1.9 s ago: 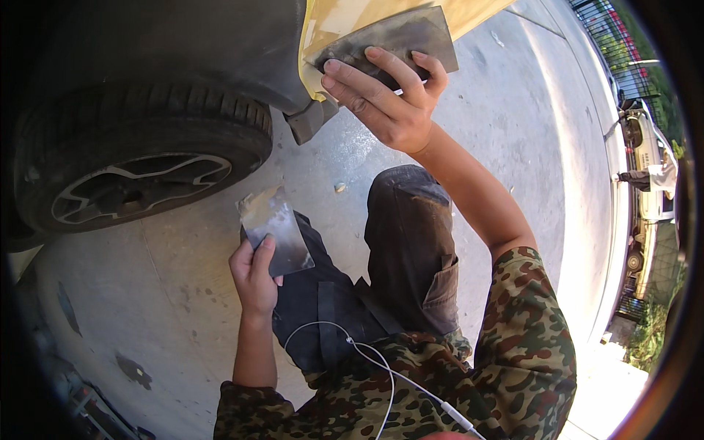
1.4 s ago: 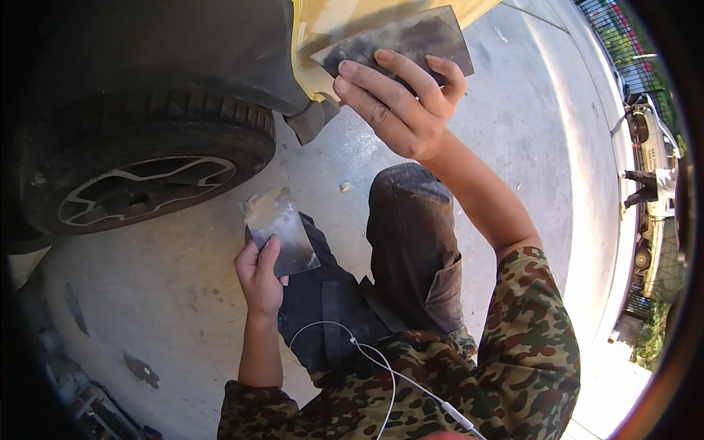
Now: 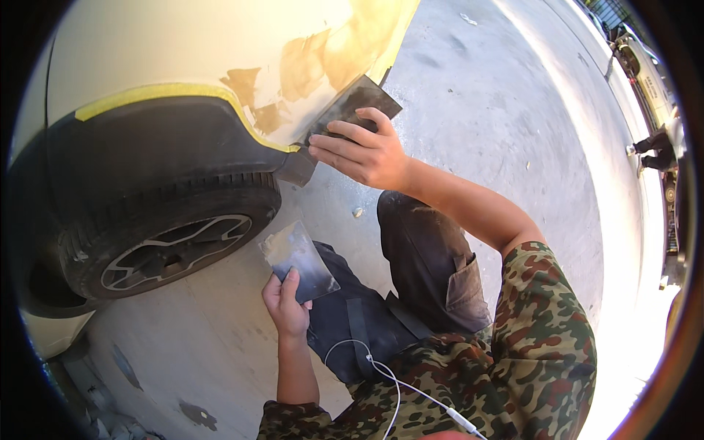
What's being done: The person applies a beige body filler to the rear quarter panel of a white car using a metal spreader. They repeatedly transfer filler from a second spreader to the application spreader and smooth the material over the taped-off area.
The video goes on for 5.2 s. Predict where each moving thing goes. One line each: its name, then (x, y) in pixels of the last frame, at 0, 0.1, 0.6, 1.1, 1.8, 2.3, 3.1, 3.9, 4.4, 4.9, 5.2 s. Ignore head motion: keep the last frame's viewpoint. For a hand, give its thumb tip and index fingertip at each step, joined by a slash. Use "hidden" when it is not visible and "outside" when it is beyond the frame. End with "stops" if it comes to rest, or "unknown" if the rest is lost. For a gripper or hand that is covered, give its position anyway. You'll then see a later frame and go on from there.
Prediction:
metal application spreader: (354, 108) (377, 111) (426, 116) (424, 148) (388, 174) (302, 123) (233, 57) (336, 63) (289, 42) (275, 59) (257, 88)
metal spreader with filler supply: (298, 263) (303, 261) (338, 223) (338, 221) (306, 189) (227, 146) (209, 60) (221, 61) (219, 75) (187, 111) (184, 121)
left hand: (290, 268)/(299, 266) (293, 266)/(303, 265) (328, 238)/(338, 231) (332, 231)/(339, 228) (301, 198)/(308, 201) (222, 157)/(229, 148) (209, 67)/(218, 69) (213, 60)/(228, 63) (207, 80)/(208, 85) (163, 119)/(182, 98) (162, 125)/(179, 108)
right hand: (336, 153)/(317, 145) (359, 146)/(340, 136) (429, 108)/(421, 97) (433, 134)/(424, 129) (392, 157)/(388, 153) (308, 102)/(305, 103) (252, 64)/(245, 50) (330, 46)/(333, 50) (298, 21)/(294, 24) (280, 37)/(275, 40) (264, 65)/(261, 68)

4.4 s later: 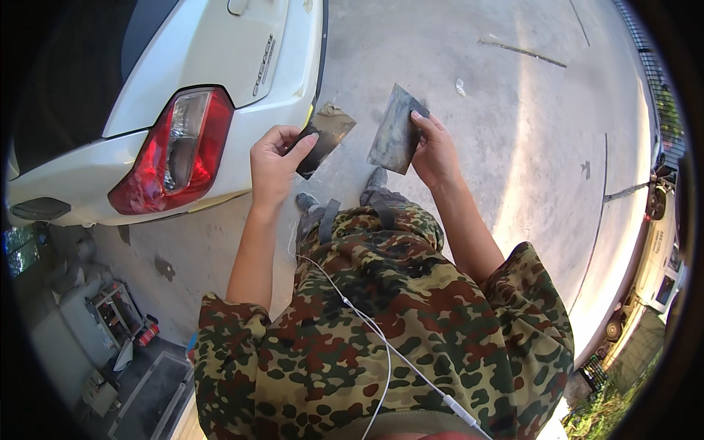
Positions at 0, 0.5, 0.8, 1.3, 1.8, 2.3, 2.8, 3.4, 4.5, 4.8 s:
metal application spreader: (397, 129) (377, 137) (349, 154) (374, 182) (310, 176) (312, 186) (322, 189) (314, 195) (311, 158) (310, 152)
metal spreader with filler supply: (324, 137) (278, 154) (269, 158) (271, 176) (270, 186) (280, 191) (288, 198) (288, 199) (106, 195) (106, 190)
left hand: (311, 137)/(308, 139) (250, 155)/(270, 128) (243, 152)/(264, 138) (249, 170)/(271, 153) (251, 182)/(276, 164) (263, 185)/(291, 167) (272, 195)/(299, 175) (277, 196)/(299, 174) (102, 195)/(94, 163) (99, 181)/(94, 155)
right hand: (415, 115)/(408, 109) (391, 118)/(383, 113) (365, 138)/(359, 133) (379, 182)/(383, 168) (305, 200)/(289, 184) (310, 207)/(294, 194) (318, 214)/(304, 202) (311, 216)/(298, 203) (319, 149)/(317, 144) (318, 144)/(315, 139)

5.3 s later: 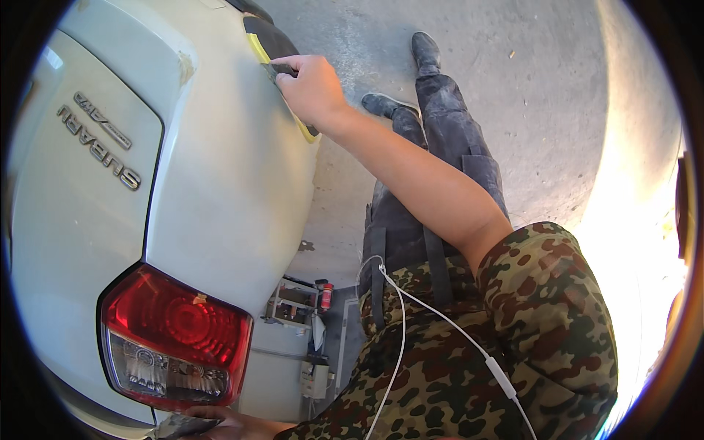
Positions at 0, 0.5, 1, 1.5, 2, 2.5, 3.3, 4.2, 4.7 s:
metal application spreader: (282, 79) (268, 115) (274, 72) (282, 66) (262, 58) (244, 145) (282, 86) (280, 85) (260, 122)
right hand: (286, 79)/(273, 69) (281, 119)/(265, 104) (282, 77)/(271, 67) (285, 60)/(277, 51) (267, 64)/(261, 57) (261, 153)/(245, 135) (283, 95)/(276, 87) (281, 76)/(270, 68) (275, 141)/(257, 119)

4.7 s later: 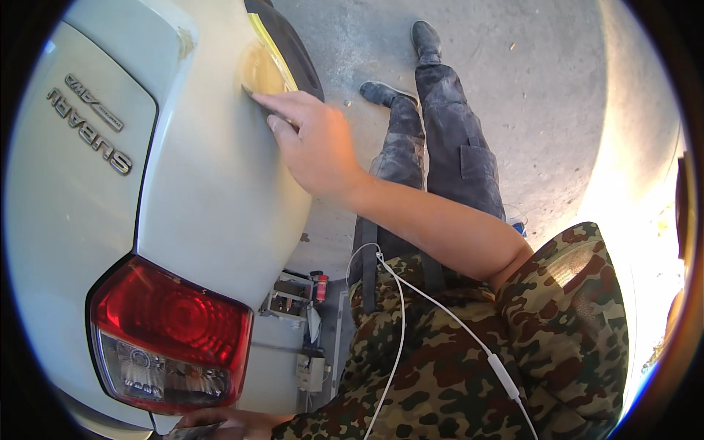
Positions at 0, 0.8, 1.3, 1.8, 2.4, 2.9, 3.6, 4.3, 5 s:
metal application spreader: (262, 102) (292, 87) (314, 101) (293, 89) (263, 139) (322, 117) (303, 139) (302, 108) (285, 170)
metal spreader with filler supply: (191, 433) (180, 432) (183, 433) (185, 432) (185, 433) (174, 431) (191, 432) stops
left hand: outside/(174, 431) outside/(162, 431) outside/(167, 429) outside/(171, 432) outside/(171, 434) (175, 438)/(156, 425) outside/(168, 438) outside/(171, 439) outside/(173, 436)
right hand: (278, 121)/(259, 99) (293, 92)/(286, 84) (321, 92)/(311, 87) (295, 79)/(285, 71) (287, 166)/(268, 145) (325, 119)/(316, 109) (302, 151)/(297, 129) (309, 106)/(298, 93) (297, 193)/(284, 165)

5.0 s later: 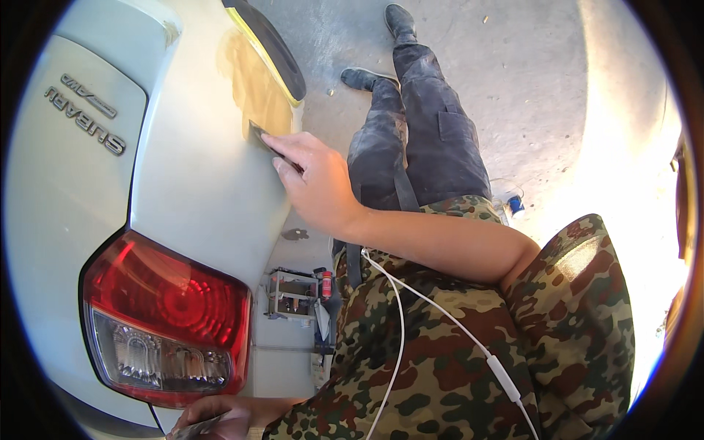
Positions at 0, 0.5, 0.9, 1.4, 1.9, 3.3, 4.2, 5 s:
metal application spreader: (269, 143) (317, 112) (288, 83) (286, 88) (275, 72) (289, 80) (276, 69) (282, 75)
right hand: (283, 163)/(268, 139) (322, 105)/(313, 98) (291, 74)/(283, 73) (294, 80)/(285, 79) (280, 79)/(270, 70) (292, 87)/(286, 79) (275, 61)/(272, 60) (282, 67)/(278, 68)

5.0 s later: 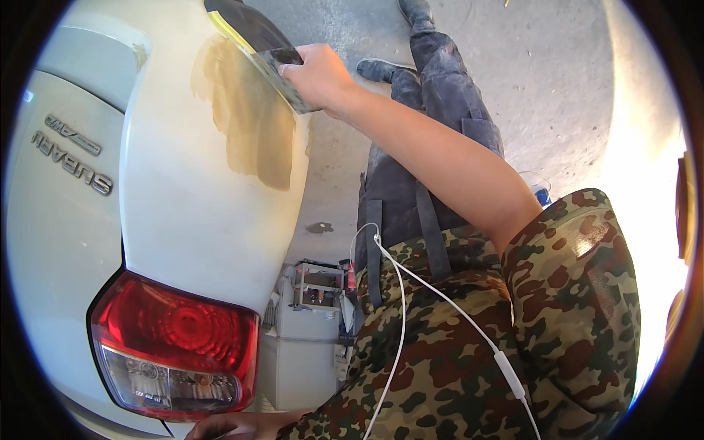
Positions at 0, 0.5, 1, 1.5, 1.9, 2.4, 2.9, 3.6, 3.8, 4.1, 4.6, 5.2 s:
metal application spreader: (283, 77) (315, 104) (282, 120) (307, 155) (298, 117) (325, 136) (298, 124) (298, 111) (295, 122) (324, 127) (301, 117) (296, 192)
right hand: (281, 69)/(278, 70) (312, 92)/(308, 95) (291, 129)/(281, 119) (313, 165)/(304, 154) (306, 120)/(301, 114) (330, 139)/(322, 135) (297, 137)/(293, 117) (303, 112)/(297, 102) (295, 134)/(290, 118) (324, 127)/(319, 125) (307, 122)/(299, 112) (298, 211)/(291, 181)

